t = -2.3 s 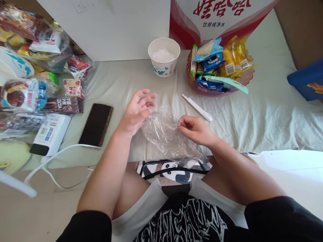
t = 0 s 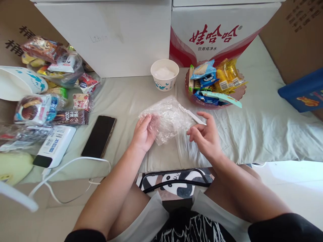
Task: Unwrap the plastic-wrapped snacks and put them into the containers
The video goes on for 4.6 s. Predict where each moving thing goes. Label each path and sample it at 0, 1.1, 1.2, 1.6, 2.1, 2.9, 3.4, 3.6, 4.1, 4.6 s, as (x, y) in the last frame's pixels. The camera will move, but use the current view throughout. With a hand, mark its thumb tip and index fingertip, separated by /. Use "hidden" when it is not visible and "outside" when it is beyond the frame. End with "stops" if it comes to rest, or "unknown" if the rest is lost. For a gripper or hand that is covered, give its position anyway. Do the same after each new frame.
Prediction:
clear plastic wrap: (167, 119) (169, 117) (169, 122) (174, 130) (173, 136) (185, 124) (190, 128) (187, 131) (179, 119) (183, 124)
left hand: (152, 114)/(149, 117) (153, 115)/(151, 118) (158, 116)/(154, 119) (165, 121)/(161, 121) (164, 129)/(161, 131) (165, 122)/(162, 120) (185, 126)/(182, 132) (181, 126)/(183, 130) (182, 126)/(175, 115) (183, 124)/(180, 119)
right hand: (188, 129)/(194, 116) (190, 124)/(193, 123) (201, 119)/(203, 116) (179, 128)/(183, 130) (189, 129)/(188, 131) (191, 125)/(199, 128) (188, 127)/(194, 125) (184, 130)/(187, 123) (184, 125)/(188, 126) (181, 125)/(186, 125)

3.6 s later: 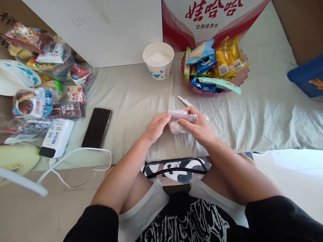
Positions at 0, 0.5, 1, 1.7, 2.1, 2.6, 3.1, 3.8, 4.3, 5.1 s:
clear plastic wrap: (181, 121) (173, 109) (177, 114) (177, 117) (175, 119) (174, 118) (175, 122) (176, 115) (157, 107) hidden
left hand: (173, 116)/(177, 120) (176, 117)/(169, 105) (175, 114)/(174, 109) (175, 126)/(175, 105) (174, 119)/(172, 107) (170, 115)/(172, 108) (171, 119)/(175, 119) (175, 120)/(169, 109) (157, 110)/(152, 108) (161, 68)/(161, 67)
right hand: (177, 120)/(182, 114) (178, 115)/(183, 117) (174, 116)/(180, 115) (182, 107)/(188, 116) (180, 109)/(183, 108) (177, 115)/(175, 110) (176, 118)/(180, 104) (175, 114)/(180, 113) (177, 113)/(181, 116) (181, 109)/(181, 112)

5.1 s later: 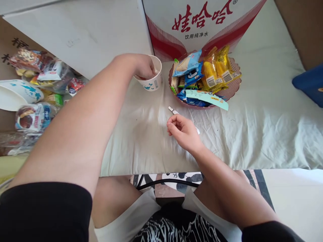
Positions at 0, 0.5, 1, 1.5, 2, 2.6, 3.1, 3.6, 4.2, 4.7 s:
clear plastic wrap: (14, 141) (14, 141) (14, 141) (14, 141) (14, 141) (20, 149) (9, 127) (61, 128) (139, 129) (144, 126)
red and dark snack packets: (19, 142) (19, 142) (19, 142) (19, 142) (19, 142) (28, 150) (12, 129) (63, 130) (139, 130) (139, 122)
right hand: (166, 125)/(168, 126) (165, 125)/(167, 127) (164, 134)/(164, 131) (98, 136)/(94, 135) (60, 134)/(56, 131) (33, 146)/(29, 150) (20, 135)/(11, 132) unknown

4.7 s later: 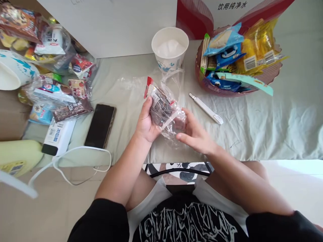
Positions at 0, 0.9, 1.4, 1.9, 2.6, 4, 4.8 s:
clear plastic wrap: (166, 111) (161, 103) (177, 103) (173, 101) (178, 100) (181, 115) (166, 101)
red and dark snack packets: (161, 106) (157, 104) (175, 104) (174, 103) (179, 111) (184, 117) (166, 103)
left hand: (153, 91)/(163, 96) (170, 104)/(165, 97) (184, 110)/(179, 108) (187, 115)/(179, 105) (189, 118)/(183, 107) (191, 123)/(182, 102) (172, 111)/(158, 101)
right hand: (175, 135)/(174, 107) (177, 121)/(181, 115) (188, 122)/(182, 117) (192, 117)/(183, 108) (180, 127)/(176, 104) (186, 124)/(177, 115) (205, 115)/(206, 105)

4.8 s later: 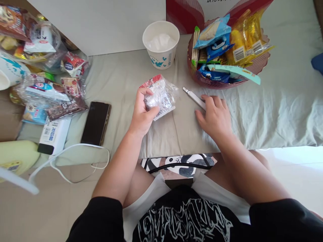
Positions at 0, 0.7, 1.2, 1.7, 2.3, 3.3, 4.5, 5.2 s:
clear plastic wrap: (159, 97) (158, 91) (160, 95) (168, 107) (170, 114) (167, 120) (164, 120) (165, 128)
red and dark snack packets: (158, 97) (158, 91) (159, 95) (172, 110) (176, 114) (172, 120) (228, 121) (225, 52)
white utility knife: (196, 99) (176, 107) (190, 99) (190, 103) stops
left hand: (165, 105)/(151, 95) (168, 100)/(147, 77) (167, 103)/(146, 86) (161, 99)/(154, 95) (155, 109)/(152, 94) (155, 93)/(156, 110) (144, 85)/(146, 103) (152, 88)/(152, 103)
right hand: (199, 109)/(199, 99) (181, 118)/(177, 121) (196, 107)/(194, 103) (182, 120)/(179, 105) (191, 124)/(185, 119) (183, 120)/(178, 119) (220, 131)/(223, 112) (218, 62)/(224, 42)

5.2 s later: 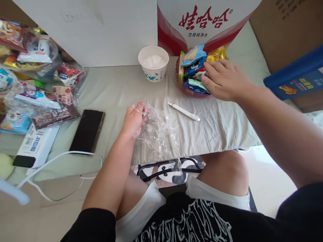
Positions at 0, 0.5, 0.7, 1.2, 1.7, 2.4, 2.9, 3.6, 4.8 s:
clear plastic wrap: (159, 133) (152, 124) (155, 130) (157, 129) (153, 128) (156, 138) (158, 137) (157, 119) (169, 122)
red and dark snack packets: (204, 73) (211, 79) stops
left hand: (147, 98)/(147, 112) (144, 100)/(145, 114) (140, 100)/(143, 114) (130, 106)/(131, 110) (127, 107)/(116, 103) (143, 128)/(145, 117) (143, 121)/(147, 123) (180, 150)/(177, 133) (142, 127)/(144, 128)
right hand: (199, 79)/(203, 65) (164, 138)/(165, 114) (180, 116)/(177, 113) (195, 125)/(196, 118) (183, 130)/(180, 133) (182, 140)/(181, 144) (184, 141)/(184, 145) (185, 125)/(187, 128) (195, 109)/(195, 115)

